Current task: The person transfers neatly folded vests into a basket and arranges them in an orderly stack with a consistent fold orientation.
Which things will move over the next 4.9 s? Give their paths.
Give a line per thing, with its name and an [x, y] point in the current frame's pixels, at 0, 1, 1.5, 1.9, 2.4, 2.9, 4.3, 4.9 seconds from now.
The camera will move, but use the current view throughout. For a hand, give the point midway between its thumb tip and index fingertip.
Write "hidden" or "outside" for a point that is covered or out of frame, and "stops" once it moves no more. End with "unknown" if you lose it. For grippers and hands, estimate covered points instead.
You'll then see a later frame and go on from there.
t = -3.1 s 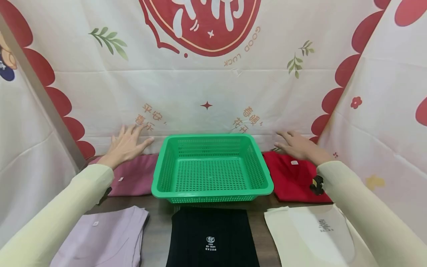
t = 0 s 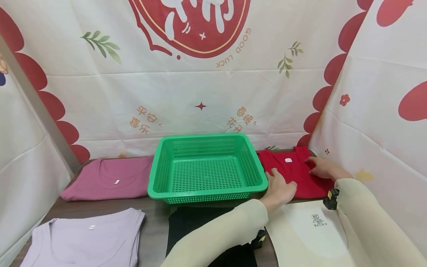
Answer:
red folded vest: [294, 175] [298, 175] [298, 174] [300, 171] [304, 161] [300, 150] [236, 140] [218, 146]
left hand: [291, 177] [291, 180] [287, 175] [291, 171] [301, 165] [293, 152] [214, 140] [193, 146]
right hand: [316, 168] [319, 169] [319, 167] [319, 161] [319, 154] [316, 144] [267, 126] [248, 131]

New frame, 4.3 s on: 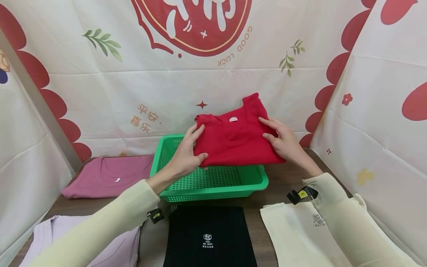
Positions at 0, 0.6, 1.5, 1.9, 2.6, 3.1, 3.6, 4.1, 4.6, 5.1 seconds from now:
red folded vest: [237, 139] [218, 145] [210, 151] [211, 151] [210, 154] [210, 155] [210, 156] stops
left hand: [215, 139] [194, 144] [187, 150] [189, 152] [189, 153] stops
right hand: [268, 126] [248, 130] [240, 142] [241, 142] [239, 144] stops

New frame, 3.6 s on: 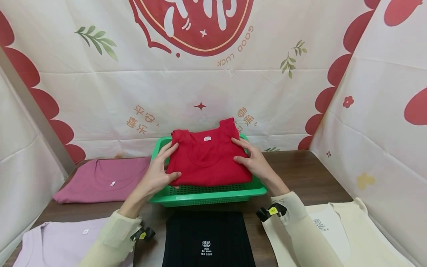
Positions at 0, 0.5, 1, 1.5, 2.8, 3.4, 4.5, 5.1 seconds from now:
red folded vest: [209, 159] [209, 160] [209, 160] [209, 161] [209, 164] [208, 164] [208, 167] [208, 169]
left hand: [187, 157] [188, 159] [188, 158] [188, 158] [188, 161] [189, 162] [190, 165] [192, 167]
right hand: [239, 148] [240, 148] [240, 148] [239, 149] [238, 152] [238, 152] [236, 156] [235, 158]

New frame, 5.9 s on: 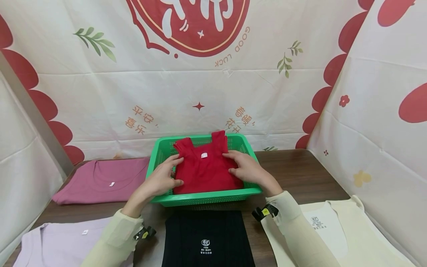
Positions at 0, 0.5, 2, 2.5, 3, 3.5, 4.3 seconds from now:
right hand: [232, 162] [232, 165] [231, 169] [231, 170] [231, 171] [231, 176] [233, 176]

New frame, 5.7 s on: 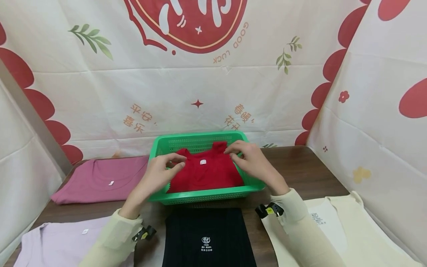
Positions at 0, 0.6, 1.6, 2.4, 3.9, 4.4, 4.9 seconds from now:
left hand: [193, 162] [236, 206] [280, 246] [296, 241] unknown
right hand: [234, 155] [261, 158] [335, 201] [361, 205] [361, 217] [362, 209] [364, 210]

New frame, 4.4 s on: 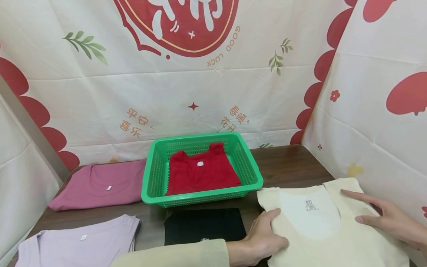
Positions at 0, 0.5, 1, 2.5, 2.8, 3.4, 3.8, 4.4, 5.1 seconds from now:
cream folded vest: [325, 234] [326, 231] [326, 228] [267, 180] [244, 171] [222, 168] [214, 166] [206, 162] [202, 161]
left hand: [291, 228] [289, 220] [294, 215] [242, 160] [221, 156] [198, 155] [189, 155] [183, 154] [179, 153]
right hand: [356, 204] [358, 205] [367, 206] [308, 154] [285, 149] [262, 143] [251, 144] [244, 143] [237, 144]

